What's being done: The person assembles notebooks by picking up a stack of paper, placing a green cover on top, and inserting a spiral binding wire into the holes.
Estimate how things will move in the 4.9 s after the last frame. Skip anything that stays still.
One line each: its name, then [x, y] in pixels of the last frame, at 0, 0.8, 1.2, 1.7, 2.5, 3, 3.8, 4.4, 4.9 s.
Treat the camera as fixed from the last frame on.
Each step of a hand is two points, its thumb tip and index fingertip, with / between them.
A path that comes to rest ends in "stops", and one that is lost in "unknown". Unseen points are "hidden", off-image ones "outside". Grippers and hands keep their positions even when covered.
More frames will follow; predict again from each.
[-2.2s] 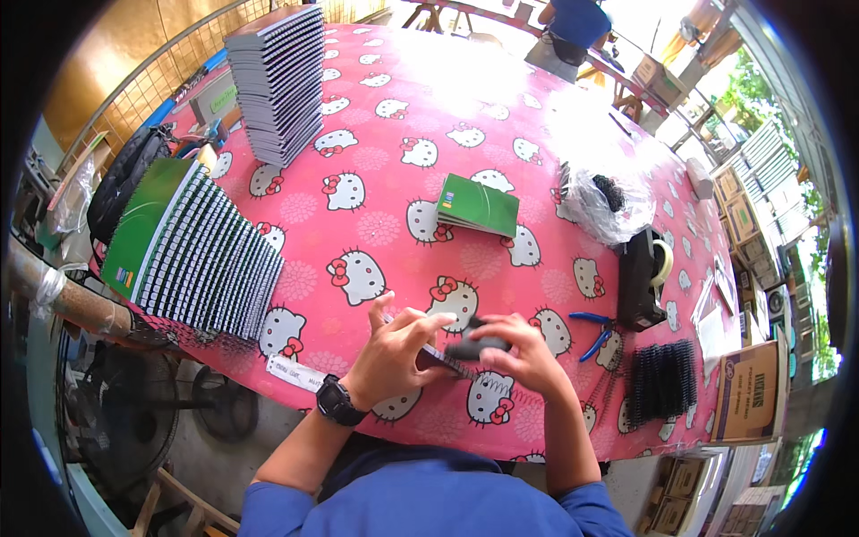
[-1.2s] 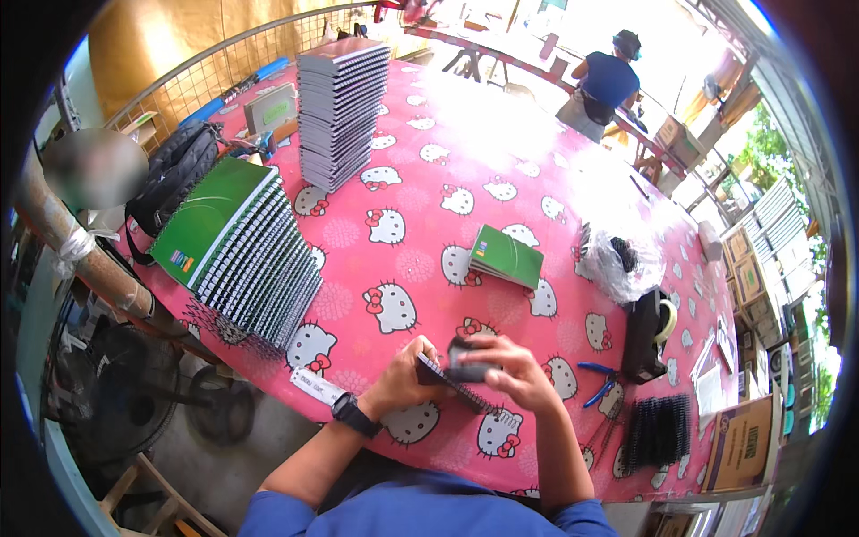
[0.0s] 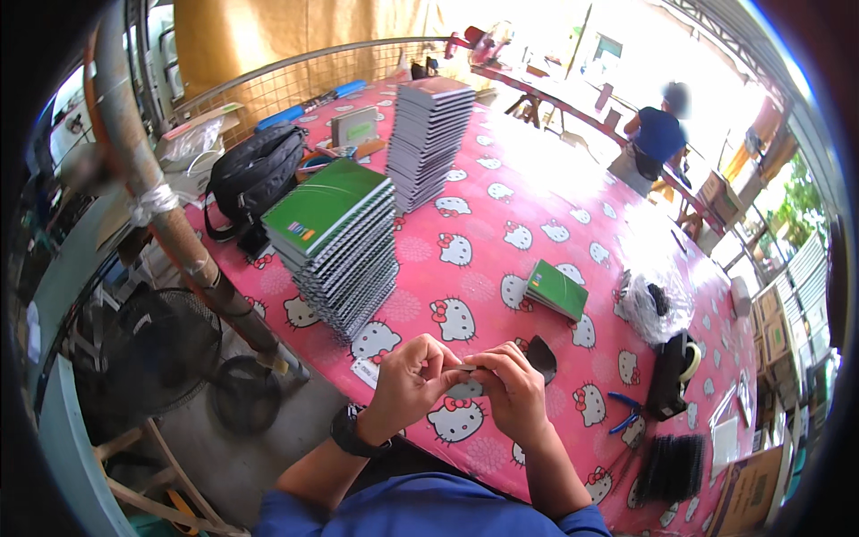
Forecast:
green notebook: [462, 372] [324, 206] [326, 198] stops
green notebook: [556, 290] [556, 290] [556, 290] [555, 317] [521, 398] [516, 392] [505, 397] [506, 398] [488, 389]
black spiral binding coil: [464, 368] [349, 235] hidden hidden hidden hidden hidden hidden hidden
black spiral binding coil: hidden hidden hidden hidden hidden [646, 459] [552, 428] [556, 436] [549, 438]
left hand: [461, 369]/[434, 369] [266, 200]/[288, 194] [185, 273]/[185, 238] [524, 370]/[530, 314] [504, 399]/[534, 390] [511, 403]/[526, 391] [511, 405]/[519, 398] [512, 408]/[521, 398] [520, 429]/[529, 413]
right hand: [470, 375]/[472, 363] [387, 167]/[380, 171] [494, 240]/[502, 227] [574, 330]/[583, 327] [625, 425]/[629, 423] [646, 452]/[652, 449] [543, 419]/[543, 409] [545, 421]/[543, 403] [538, 416]/[535, 385]

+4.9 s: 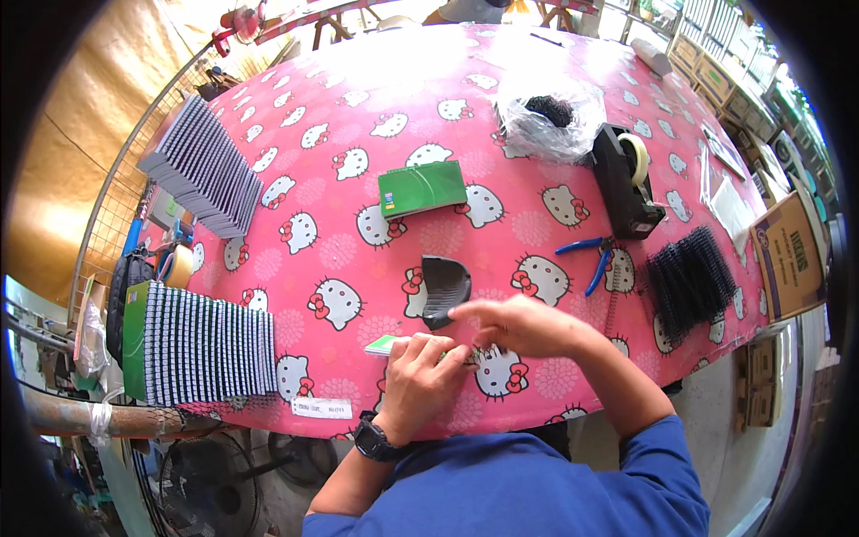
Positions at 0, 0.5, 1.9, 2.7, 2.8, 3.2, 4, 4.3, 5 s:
black ribbed rubber pad: [444, 289] [448, 290] [446, 326] [446, 282] stops
green notebook: [409, 349] [412, 342] [425, 347] [410, 358] [407, 359] [376, 375] [269, 414] [136, 339] [132, 339]
black spiral binding coil: [507, 358] [518, 374] [475, 360] [402, 346] [400, 348] [388, 368] [219, 334] [164, 316] hidden
left hand: [469, 368]/[465, 349] [477, 370]/[466, 353] [422, 353]/[402, 333] [404, 351]/[391, 342] [402, 354]/[389, 345] [376, 379]/[364, 373] [282, 400]/[254, 387] [126, 359]/[118, 354] [123, 407]/[112, 385]
right hand: [482, 341]/[454, 311] [460, 316]/[442, 280] [450, 348]/[437, 315] [403, 360]/[399, 331] [399, 365]/[396, 336] [361, 393]/[368, 365] [277, 418]/[246, 399] [136, 270]/[139, 238] [220, 247]/[222, 226]

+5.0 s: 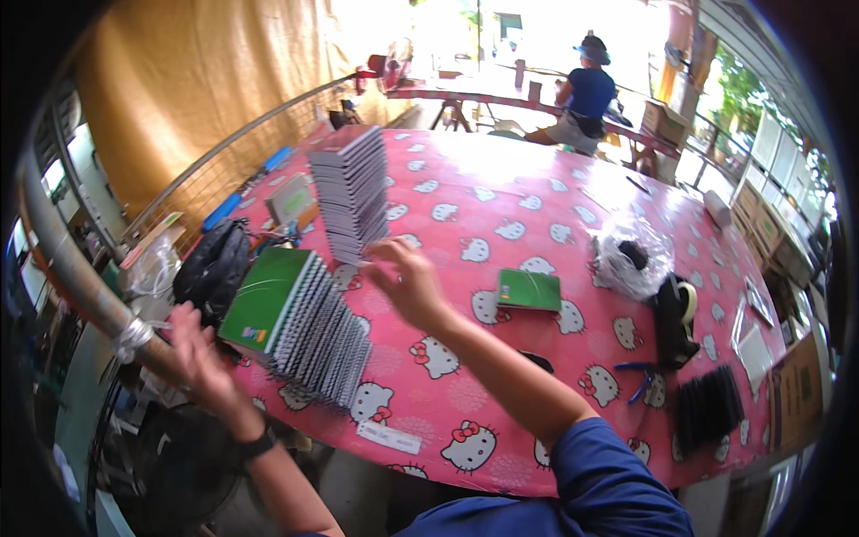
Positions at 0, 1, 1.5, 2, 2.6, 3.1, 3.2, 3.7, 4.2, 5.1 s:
black ribbed rubber pad: [538, 362] [538, 362] [538, 362] [538, 362] [538, 362] [538, 362] [538, 362] [529, 384] [549, 423] [542, 410]
green notebook: [529, 290] [522, 348] [509, 361] [514, 413] [499, 405] [502, 406] [503, 406] [499, 406] [512, 425] [504, 411]
black spiral binding coil: hidden hidden hidden hidden [591, 418] [564, 427] [567, 430] [574, 442] [556, 450] [523, 414]
left hand: [194, 339]/[189, 313] [521, 341]/[474, 299] [493, 344]/[461, 310] [527, 407]/[540, 391] [524, 413]/[532, 404] [525, 422]/[537, 411] [530, 423]/[541, 408] [538, 435]/[539, 420] [511, 427]/[509, 420] [505, 419]/[487, 393]
right hand: [380, 264]/[385, 249] [552, 371]/[555, 373] [539, 381]/[545, 382] [539, 418]/[546, 417] [578, 417]/[577, 402] [554, 433]/[547, 413] [555, 427]/[547, 403] [537, 410]/[516, 376] [563, 434]/[550, 410] [547, 418]/[535, 394]

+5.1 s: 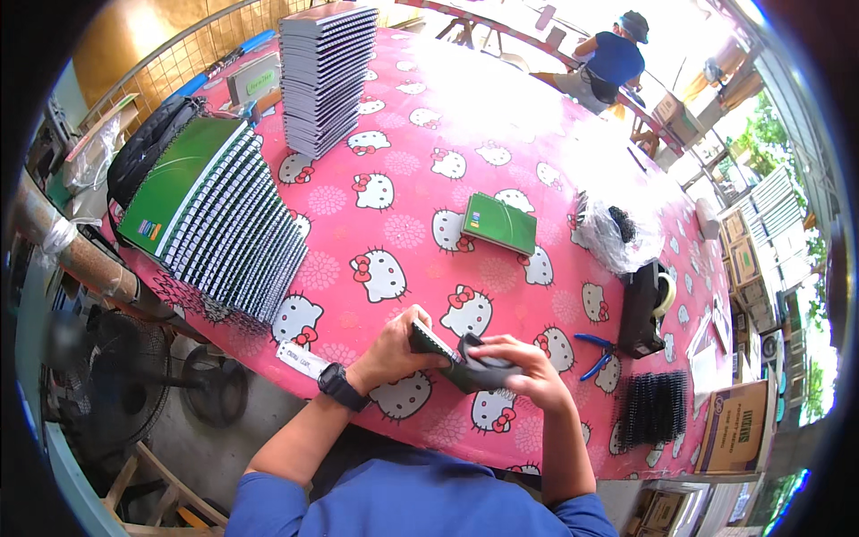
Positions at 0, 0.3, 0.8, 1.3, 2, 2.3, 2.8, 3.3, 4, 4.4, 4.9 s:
black ribbed rubber pad: [486, 364] [475, 333] [484, 316] [486, 323] stops
green notebook: [442, 356] [442, 357] [452, 360] [448, 365] [366, 350] [137, 189] [189, 172] [176, 177] stops
green notebook: [499, 223] [499, 223] [499, 223] [499, 223] [499, 223] [499, 223] [499, 223] [500, 226] [444, 351] [450, 350] [434, 343]
black spiral binding coil: [463, 362] [470, 371] [466, 360] [460, 361] [352, 288] [301, 251] [230, 194] hidden hidden hidden hidden
black spiral binding coil: hidden hidden hidden hidden hidden hidden hidden hidden hidden [622, 376] [511, 370]
left hand: [442, 364]/[425, 330] [440, 366]/[425, 336] [446, 364]/[429, 333] [450, 364]/[432, 350] [383, 354]/[355, 314] [126, 200]/[124, 190] [132, 185]/[167, 170] [181, 473]/[184, 422] [451, 361]/[466, 353] [453, 355]/[465, 348] [464, 361]/[466, 349]
right hand: [491, 377]/[480, 343] [479, 367]/[470, 334] [476, 334]/[497, 301] [437, 370]/[455, 351] [405, 318]/[407, 298] [268, 91]/[271, 90] [272, 106]/[272, 114] [524, 235]/[536, 240] [592, 376]/[593, 373] [620, 368]/[627, 362] [501, 368]/[505, 354]

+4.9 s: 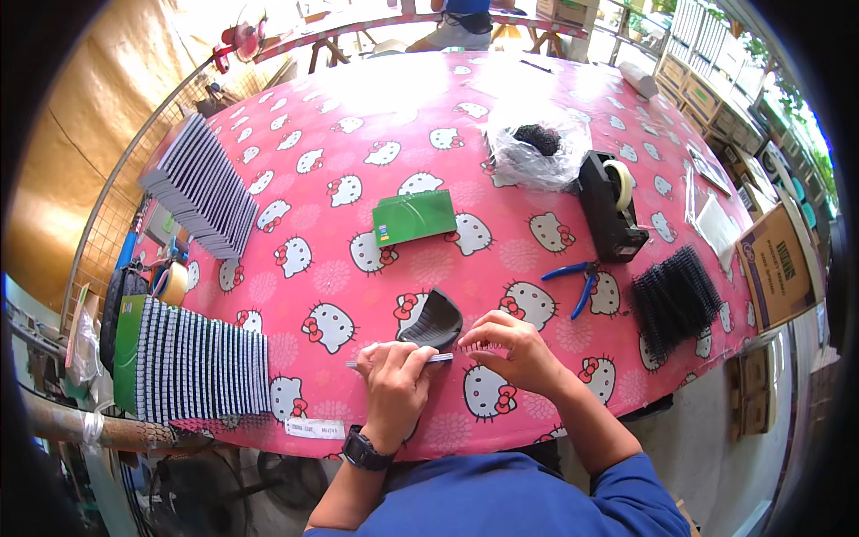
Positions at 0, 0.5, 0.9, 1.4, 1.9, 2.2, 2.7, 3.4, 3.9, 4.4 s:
black ribbed rubber pad: [434, 321] [434, 321] [434, 321] [434, 321] [434, 321] [425, 326] [481, 340] [447, 347] [430, 342] [410, 368]
green notebook: [403, 361] [400, 364] [401, 366] [400, 368] [402, 374] [408, 371] [438, 380] [413, 378] stops
black spiral binding coil: [481, 353] [480, 362] [483, 362] [479, 366] [496, 383] [488, 377] [482, 381] [468, 386] [443, 377] [466, 379]
left hand: [434, 365]/[430, 354] [437, 369]/[435, 358] [440, 370]/[436, 359] [440, 371]/[439, 360] [461, 382]/[462, 364] [470, 381]/[470, 366] [460, 382]/[449, 370] [434, 384]/[411, 338] [412, 380]/[393, 364] [411, 380]/[395, 363]
right hand: [471, 356]/[465, 342] [475, 363]/[465, 354] [477, 359]/[467, 351] [470, 368]/[452, 355] [471, 354]/[451, 339] [433, 349]/[428, 294] [514, 349]/[479, 332] [469, 370]/[455, 344] [450, 374]/[439, 345] [420, 378]/[412, 348]

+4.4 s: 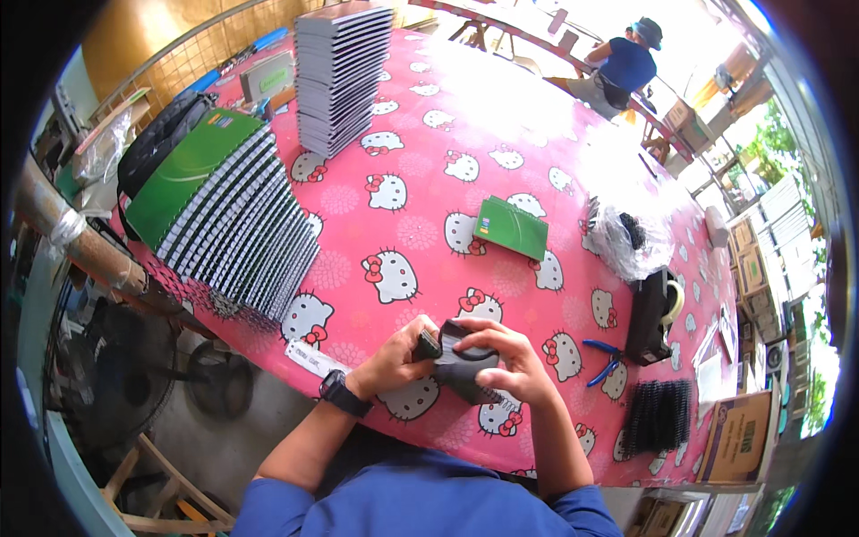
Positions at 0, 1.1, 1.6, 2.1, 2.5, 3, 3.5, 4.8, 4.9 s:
black ribbed rubber pad: [466, 357] [504, 344] stops
green notebook: [446, 368] [416, 391] [406, 392] [327, 377] [109, 166] [180, 171] [183, 163] stops
green notebook: [511, 228] [511, 228] [511, 228] [511, 228] [511, 228] [511, 228] [511, 228] [424, 351] [423, 352]
black spiral binding coil: [491, 391] [437, 383] [431, 384] [359, 360] [133, 109] hidden hidden hidden hidden
black spiral binding coil: hidden hidden hidden hidden hidden hidden hidden [631, 402] [613, 394]
left hand: [440, 367]/[435, 344] [409, 383]/[405, 373] [401, 383]/[391, 373] [362, 369]/[340, 354] [119, 191]/[110, 167] [139, 183]/[165, 161] [83, 374]/[79, 331] [492, 384]/[492, 367] [491, 384]/[492, 366]
right hand: [469, 371]/[467, 339] [400, 400]/[422, 374] [393, 402]/[410, 376] [365, 374]/[352, 351] [279, 106]/[305, 53] [271, 97]/[271, 114] [505, 211]/[521, 204] [624, 390]/[629, 376] [605, 391]/[610, 377]

